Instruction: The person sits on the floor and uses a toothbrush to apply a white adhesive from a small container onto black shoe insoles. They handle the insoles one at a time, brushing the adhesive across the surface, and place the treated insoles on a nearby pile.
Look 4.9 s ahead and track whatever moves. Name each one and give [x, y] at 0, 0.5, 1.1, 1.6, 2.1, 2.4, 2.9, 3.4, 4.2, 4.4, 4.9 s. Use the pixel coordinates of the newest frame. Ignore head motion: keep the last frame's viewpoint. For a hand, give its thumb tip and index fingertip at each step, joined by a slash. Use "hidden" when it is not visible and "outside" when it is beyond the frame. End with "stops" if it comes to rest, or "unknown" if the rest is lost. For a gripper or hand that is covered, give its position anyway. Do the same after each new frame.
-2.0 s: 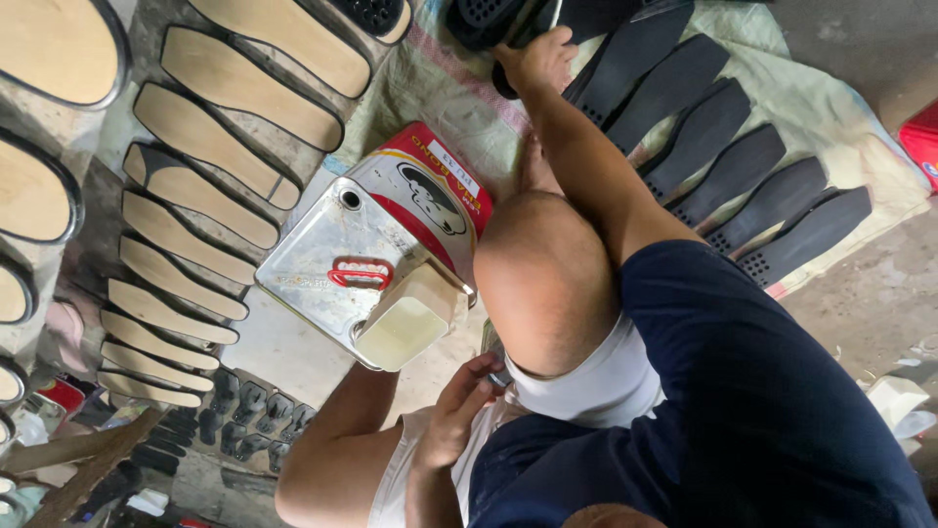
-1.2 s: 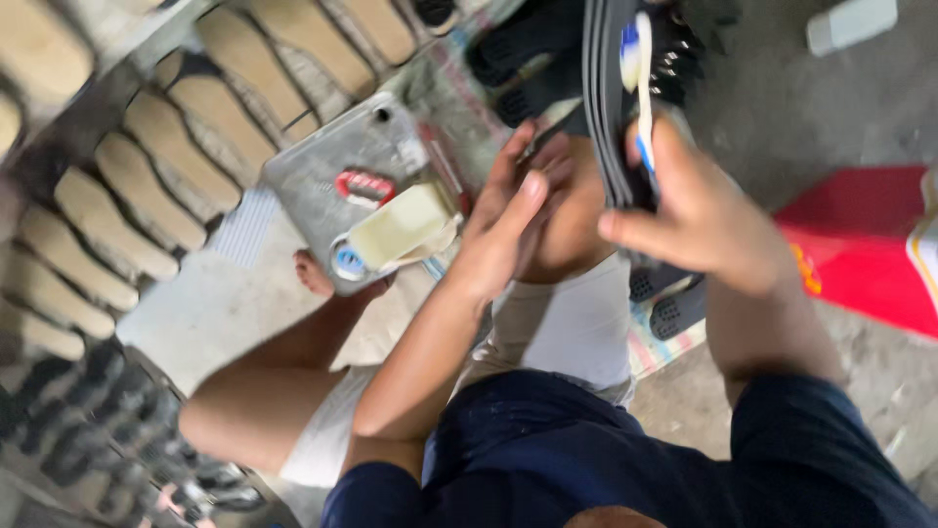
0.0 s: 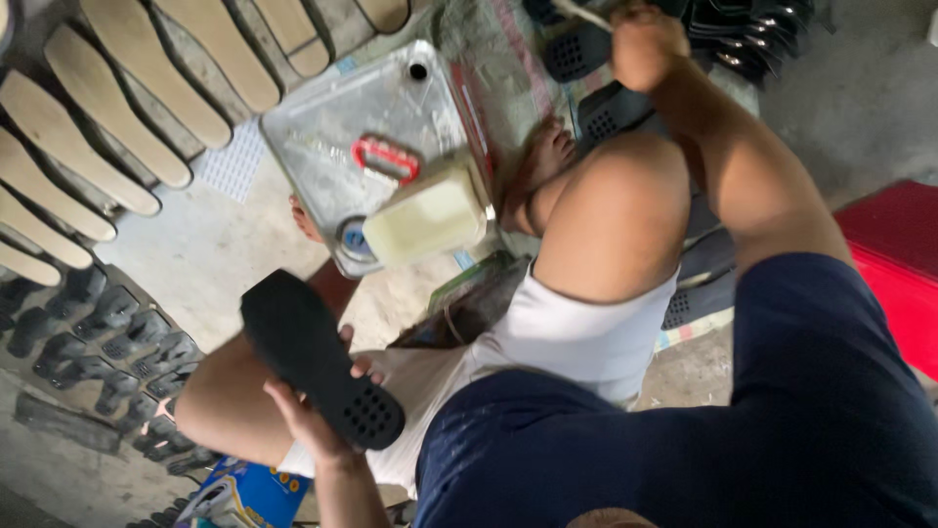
white and blue toothbrush: [589, 16] outside [780, 161] [452, 444] [453, 405] [447, 394] [420, 244] [483, 317] [393, 362] [407, 393] [409, 403]
stack of black soles: [319, 359] [309, 344] [337, 366] [341, 399] [308, 436] [327, 413] [383, 410] [376, 413] [397, 445] [403, 422] [397, 422]
black shoe sole: hidden outside [689, 129] [346, 394] [309, 432] [328, 410] [384, 410] [378, 412] [400, 443] [407, 421] [399, 422]
left hand: [264, 387]/[316, 331] [252, 375]/[311, 319] [282, 408]/[348, 322] [309, 432]/[376, 353] outside/[305, 439] [284, 448]/[344, 371] [336, 417]/[385, 366] [329, 429]/[375, 368] [330, 472]/[405, 395] [333, 446]/[402, 385] [328, 438]/[382, 403]
right hand: [616, 46]/[623, 22] outside [679, 165]/[722, 164] [436, 483]/[440, 454] [437, 449]/[444, 419] [446, 439]/[442, 409] [450, 251]/[432, 247] [494, 326]/[487, 318] [432, 371]/[410, 373] [433, 399]/[421, 403] [443, 409]/[426, 413]

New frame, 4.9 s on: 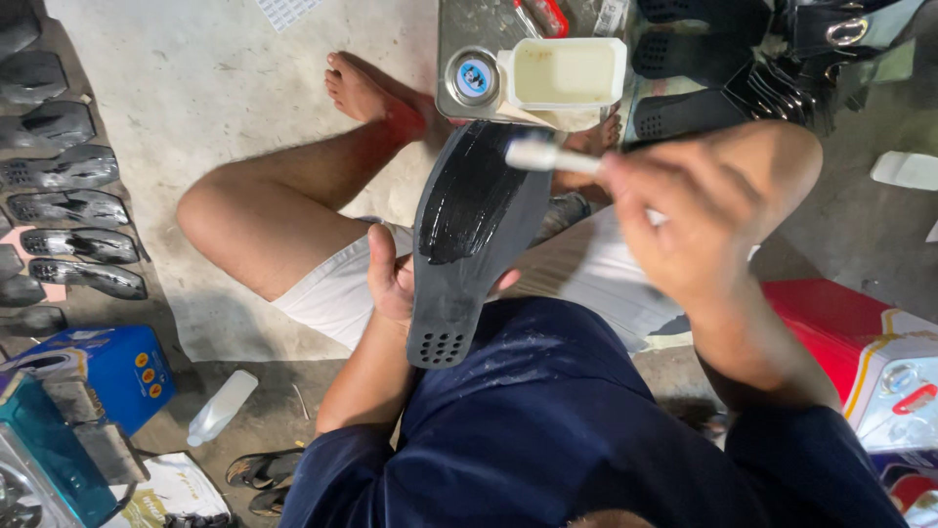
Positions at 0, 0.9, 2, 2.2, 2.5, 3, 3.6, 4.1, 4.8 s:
white and blue toothbrush: [586, 164] [592, 248] [547, 190] [512, 275] [519, 223] [577, 141] [576, 167] [586, 89] [536, 267]
stack of black soles: [466, 242] [461, 232] [481, 226] [481, 227] [491, 235] [493, 258] [467, 228] [438, 220] [463, 197]
black shoe sole: [469, 242] [464, 233] [490, 225] [489, 226] [501, 233] [501, 258] [474, 227] [443, 219] [472, 194]
left hand: [368, 230]/[471, 208] [357, 220]/[461, 183] [361, 230]/[483, 183] [363, 229]/[479, 187] [374, 232]/[494, 196] [349, 254]/[498, 230] [335, 235]/[468, 190] [348, 204]/[442, 168] [367, 195]/[460, 155]
right hand: [618, 186]/[612, 173] [631, 236]/[617, 231] [566, 214]/[560, 199] [540, 261]/[527, 254] [537, 224]/[535, 220] [618, 165]/[610, 148] [598, 192]/[584, 180] [615, 108]/[601, 98] [559, 266]/[550, 256]

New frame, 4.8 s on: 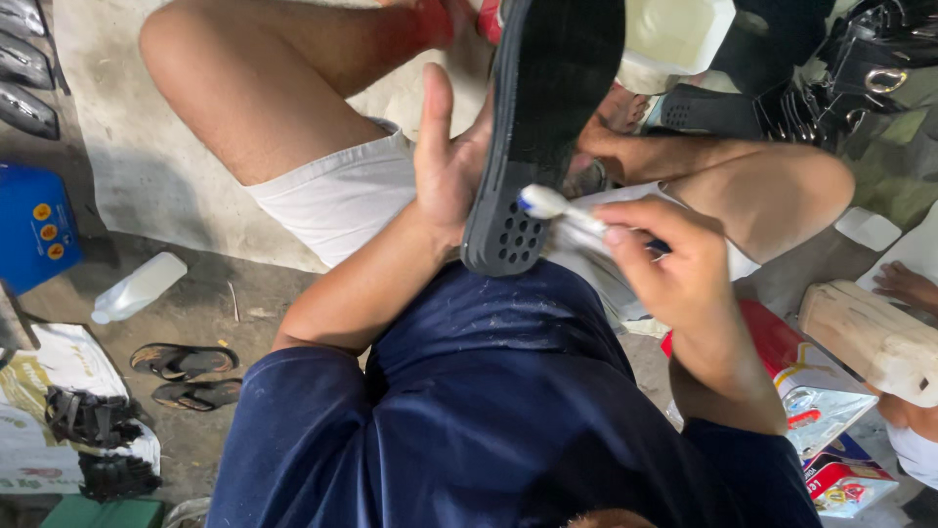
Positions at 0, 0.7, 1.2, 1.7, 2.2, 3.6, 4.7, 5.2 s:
white and blue toothbrush: [589, 221] [595, 182] [594, 268] [582, 271] [593, 274] [714, 120] [893, 13] [830, 28]
stack of black soles: [533, 117] [559, 135] [513, 127] [532, 132] [514, 127] [564, 94] [553, 93] [499, 94]
black shoe sole: [545, 117] [572, 134] [520, 126] [540, 132] [520, 128] [576, 97] outside hidden
left hand: [420, 79]/[544, 64] [432, 80]/[561, 70] [388, 57]/[531, 40] [383, 71]/[554, 70] [363, 74]/[528, 43] [461, 81]/[567, 69] [474, 85]/[552, 55] [432, 54]/[533, 82]
right hand: [616, 227]/[611, 213] [625, 189]/[624, 182] [613, 260]/[604, 257] [606, 266]/[599, 255] [616, 270]/[616, 263] [626, 181]/[647, 165] outside unknown

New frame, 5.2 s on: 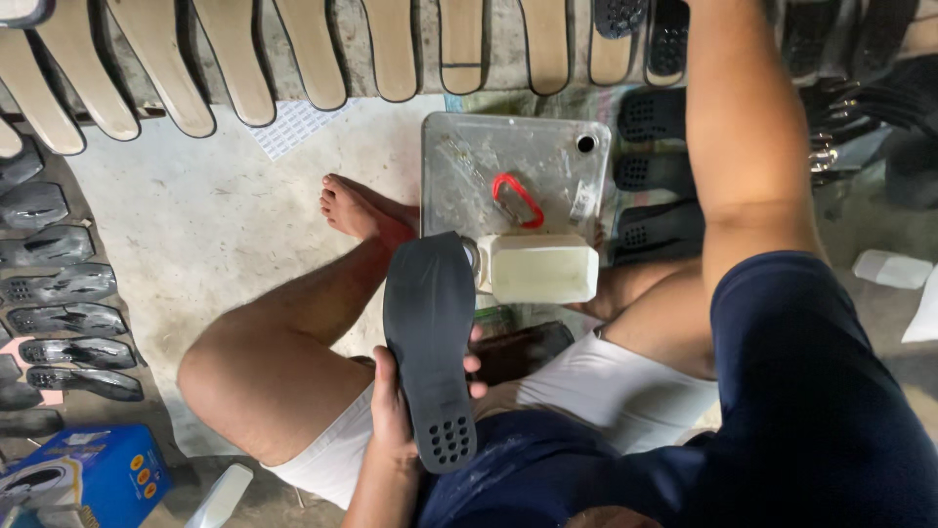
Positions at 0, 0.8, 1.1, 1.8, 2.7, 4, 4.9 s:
white and blue toothbrush: [678, 234] [614, 261] [600, 281] [552, 367] [585, 284] [572, 478] [591, 414]
stack of black soles: [432, 349] [419, 398] [459, 424] [495, 457] [469, 420] [477, 447] [459, 418]
left hand: [370, 349]/[460, 320] [373, 456]/[457, 356] [399, 404]/[489, 366] [441, 480]/[472, 381] [465, 474]/[462, 371] [454, 516]/[471, 405] [437, 470]/[457, 381]

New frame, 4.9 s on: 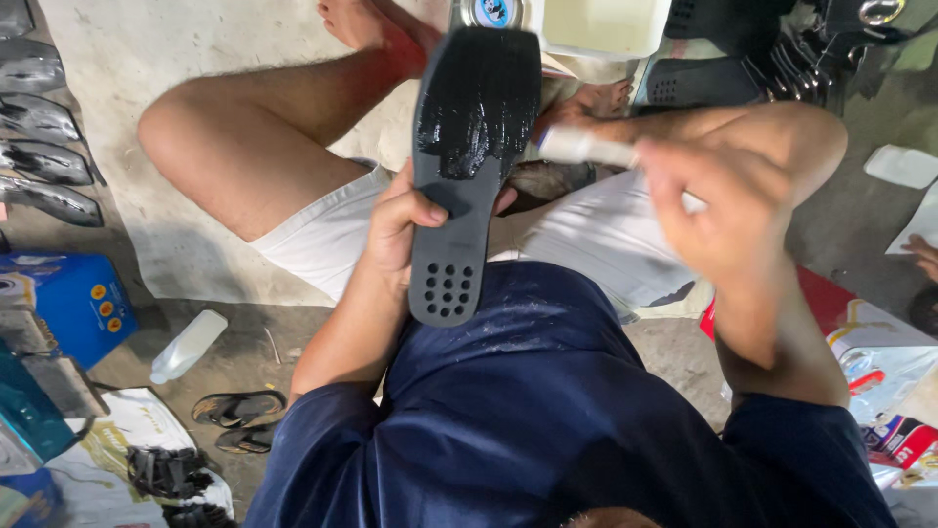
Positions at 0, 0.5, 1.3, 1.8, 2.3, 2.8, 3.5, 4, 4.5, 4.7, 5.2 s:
white and blue toothbrush: [623, 154] [658, 43] [556, 185] [537, 237] [540, 261] [586, 247] [668, 103] [541, 186] [554, 180] [532, 236] [575, 171]
stack of black soles: [465, 173] [467, 170] [519, 175] [511, 161] [505, 162] [476, 147] [446, 130] [496, 128] [503, 135] stops
left hand: [433, 222]/[466, 137] [370, 161]/[467, 140] [399, 169]/[505, 133] [377, 154]/[486, 103] [358, 164]/[491, 121] [336, 140]/[465, 108] [333, 144]/[452, 99] [381, 130]/[502, 93] [381, 128]/[513, 99] [377, 118]/[509, 95] [354, 145]/[499, 93]
right hand: [654, 160]/[642, 150] [687, 81]/[674, 63] [587, 195]/[570, 176] [562, 237]/[555, 228] [585, 232]/[574, 223] [624, 226]/[619, 221] [685, 106]/[682, 100] [562, 197]/[558, 182] [568, 196]/[566, 190] [557, 227]/[547, 223] [594, 194]/[590, 185]

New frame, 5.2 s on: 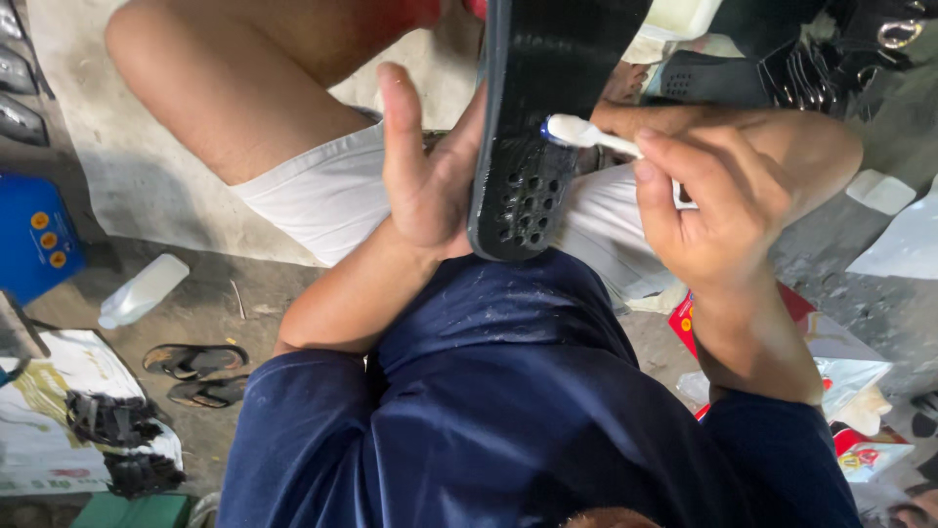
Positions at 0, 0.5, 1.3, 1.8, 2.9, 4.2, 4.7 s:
white and blue toothbrush: [621, 145] [656, 115] [685, 229] [667, 251] [817, 106] [919, 110] [912, 87]
stack of black soles: [545, 100] [563, 90] [542, 72] [535, 54] [720, 31] outside hidden
left hand: [376, 82]/[549, 44] [370, 87]/[560, 60] [408, 47]/[556, 50] [402, 45]/[542, 28] [656, 41]/[693, 57] outside outside
right hand: [637, 174]/[637, 164] [670, 145]/[675, 130] [617, 213]/[613, 159] [613, 224]/[598, 191] [740, 133]/[789, 31] [892, 94]/[918, 55] [870, 80]/[891, 44]

